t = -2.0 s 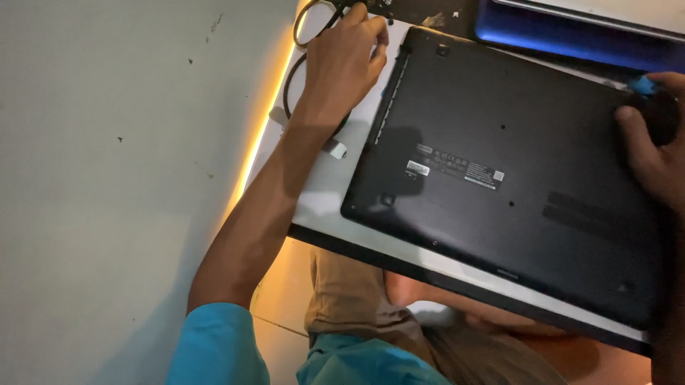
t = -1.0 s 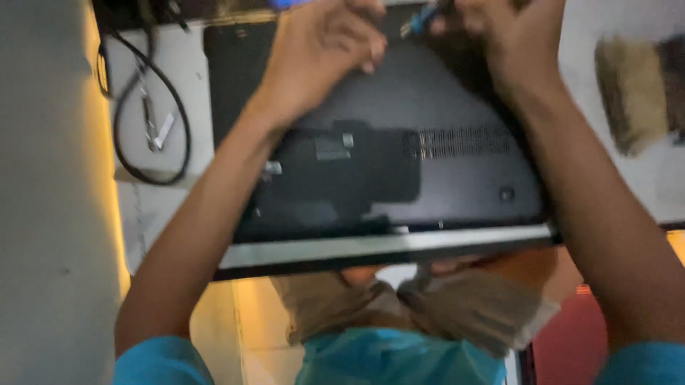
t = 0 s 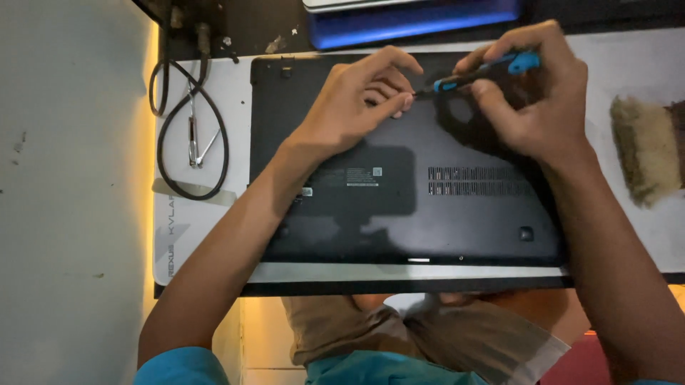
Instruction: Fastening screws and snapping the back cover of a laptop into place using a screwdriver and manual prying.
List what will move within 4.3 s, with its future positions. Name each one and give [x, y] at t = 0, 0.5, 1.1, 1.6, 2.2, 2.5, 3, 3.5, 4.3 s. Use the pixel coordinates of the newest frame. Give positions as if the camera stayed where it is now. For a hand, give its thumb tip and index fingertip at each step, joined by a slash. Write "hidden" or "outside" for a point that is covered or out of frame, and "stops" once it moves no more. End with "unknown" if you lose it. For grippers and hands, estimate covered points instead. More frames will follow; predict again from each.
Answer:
black laptop: [407, 160] [407, 157] [420, 185] [441, 199] [428, 192] [432, 185] stops
blue and black screwdriver: [482, 74] [591, 42] [556, 225] [615, 161] [515, 108] [358, 90] [369, 105] [373, 131] [366, 134]
tiny screw: [414, 93] hidden hidden hidden hidden [336, 155] [345, 150] hidden hidden
left hand: [412, 101]/[420, 70] [373, 57]/[381, 45] [311, 108]/[312, 110] [324, 137]/[326, 139] [343, 103]/[345, 102] [349, 82]/[350, 59] [368, 107]/[360, 95] [360, 123]/[361, 115] [348, 158]/[355, 150]
right hand: [479, 84]/[500, 53] [593, 32]/[598, 11] [479, 271]/[499, 199] [544, 195]/[576, 123] [501, 102]/[500, 65] [362, 60]/[358, 71] [366, 90]/[368, 95] [372, 140]/[376, 121] [355, 139]/[372, 110]

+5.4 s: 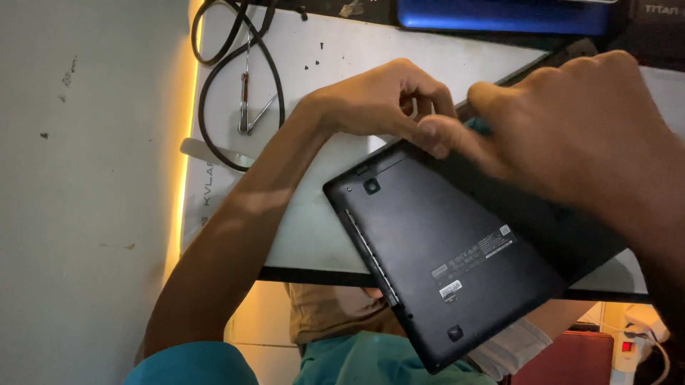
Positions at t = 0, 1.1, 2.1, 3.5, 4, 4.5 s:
blue and black screwdriver: [478, 126] [483, 121] [470, 135] [487, 132] [428, 128] [419, 135]
left hand: [439, 154]/[448, 135] [438, 151]/[455, 133] [438, 150]/[443, 138] [411, 130]/[427, 124] [331, 173]/[341, 162] [337, 190]/[345, 178]
right hand: [439, 122]/[520, 114] [450, 124]/[519, 113] [458, 144]/[470, 111] [472, 141]/[469, 129] [420, 138]/[431, 117] [416, 144]/[421, 127]

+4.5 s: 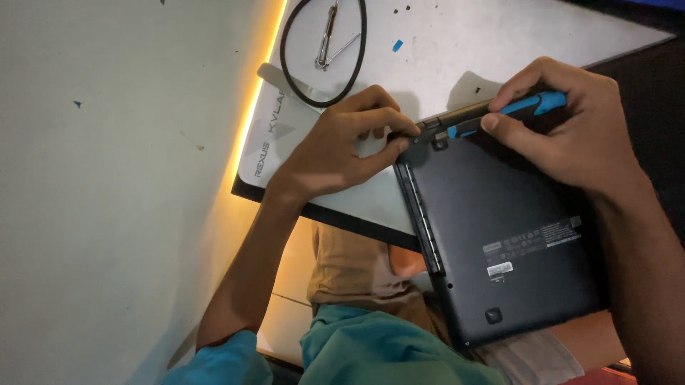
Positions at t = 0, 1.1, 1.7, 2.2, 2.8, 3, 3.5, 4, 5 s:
black laptop: [562, 192] [562, 192] [562, 192] [562, 192] [562, 192] [562, 192] [562, 192] [562, 192] [577, 210]
blue and black screwdriver: [496, 117] [493, 120] [610, 70] [676, 202] outside outside [682, 80] [627, 93] outside
left hand: [404, 151]/[416, 139] [411, 144]/[415, 133] [443, 190]/[452, 180] [514, 169]/[521, 161] [654, 72]/[679, 19] [667, 63]/[676, 9] [534, 63]/[534, 58] [459, 54]/[456, 56] [501, 159]/[509, 97]
right hand: [489, 126]/[500, 109] [485, 131]/[496, 113] [609, 84]/[631, 56] [667, 206]/[678, 184] [663, 73]/[664, 57] [652, 84]/[661, 59] [637, 87]/[649, 69] [620, 94]/[631, 77] outside

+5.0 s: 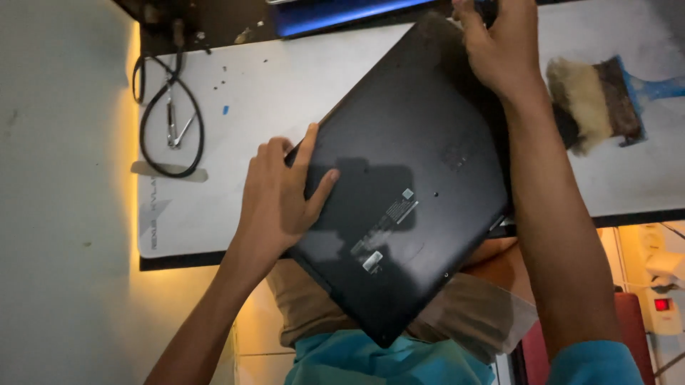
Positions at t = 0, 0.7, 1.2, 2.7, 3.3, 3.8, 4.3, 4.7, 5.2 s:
black laptop: [426, 176] [422, 209] [396, 200] [387, 182] [393, 187] stops
blue and black screwdriver: [484, 11] [403, 55] [295, 90] [485, 55] [457, 41] [444, 16] [435, 40] [455, 13] outside
left hand: [333, 170]/[310, 124] [335, 338]/[338, 255] [409, 370]/[425, 351] [365, 236]/[351, 166] [367, 184]/[354, 149] [389, 22]/[394, 16] [383, 24]/[383, 10] [387, 33]/[384, 23] [395, 36]/[394, 25]
right hand: outside [400, 52]/[399, 40] [295, 81]/[287, 67] [458, 40]/[458, 37] [441, 36]/[438, 27] [419, 21]/[418, 22] [418, 55]/[406, 30] [455, 21]/outside outside

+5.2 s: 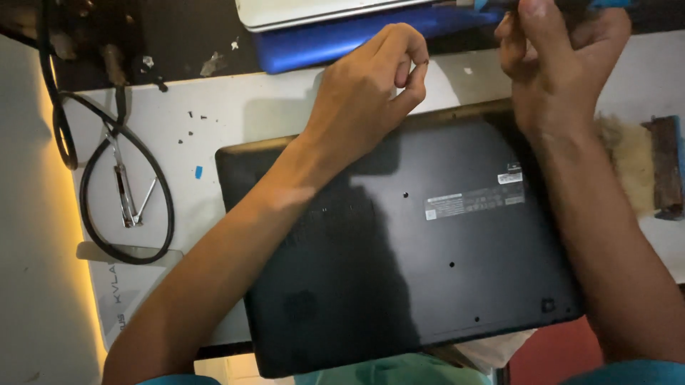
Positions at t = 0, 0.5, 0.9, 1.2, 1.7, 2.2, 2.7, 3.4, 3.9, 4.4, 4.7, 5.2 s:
blue and black screwdriver: [530, 3] [523, 21] [525, 18] [520, 20] [524, 26] [541, 23] [533, 59] [520, 69] [518, 69] [512, 70] [501, 63] [500, 61]
tiny screw: hidden [432, 58] [429, 58] [433, 55] [433, 58] [444, 63] [471, 106] [470, 99] hidden hidden hidden hidden
left hand: [416, 65]/[420, 58] [420, 66]/[425, 51] [420, 67]/[423, 51] [422, 63]/[425, 50] [425, 65]/[427, 54] [439, 75]/[442, 64] [465, 111]/[466, 107] [461, 104]/[464, 103] [453, 100]/[464, 102] [448, 102]/[463, 98] [465, 105]/[482, 77] [466, 94]/[485, 72]
right hand: [530, 3]/[533, 9] [510, 16]/[502, 21] [515, 9]/[506, 17] [513, 9]/[502, 16] [517, 20]/[511, 10] [518, 17]/[537, 15] [507, 73]/[523, 61] [492, 87]/[512, 75] [488, 87]/[510, 58] [515, 53]/[537, 43] [465, 45]/[548, 56] [491, 42]/[527, 33]

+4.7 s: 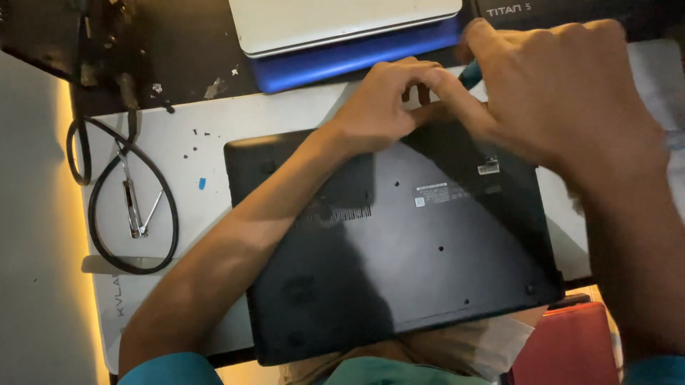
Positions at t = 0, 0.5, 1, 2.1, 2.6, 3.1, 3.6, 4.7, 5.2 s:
left hand: [443, 114]/[455, 89] [443, 104]/[457, 85] [449, 116]/[450, 94] [444, 110]/[453, 93] [445, 114]/[453, 100] [450, 118]/[460, 93] [441, 107]/[449, 99] stops
right hand: [438, 65]/[507, 69] [459, 62]/[488, 53] [440, 67]/[508, 66] [433, 70]/[500, 63] [453, 80]/[482, 62] [431, 67]/[513, 67] [448, 72]/[505, 57] [440, 68]/[507, 62] [462, 79]/[499, 69]

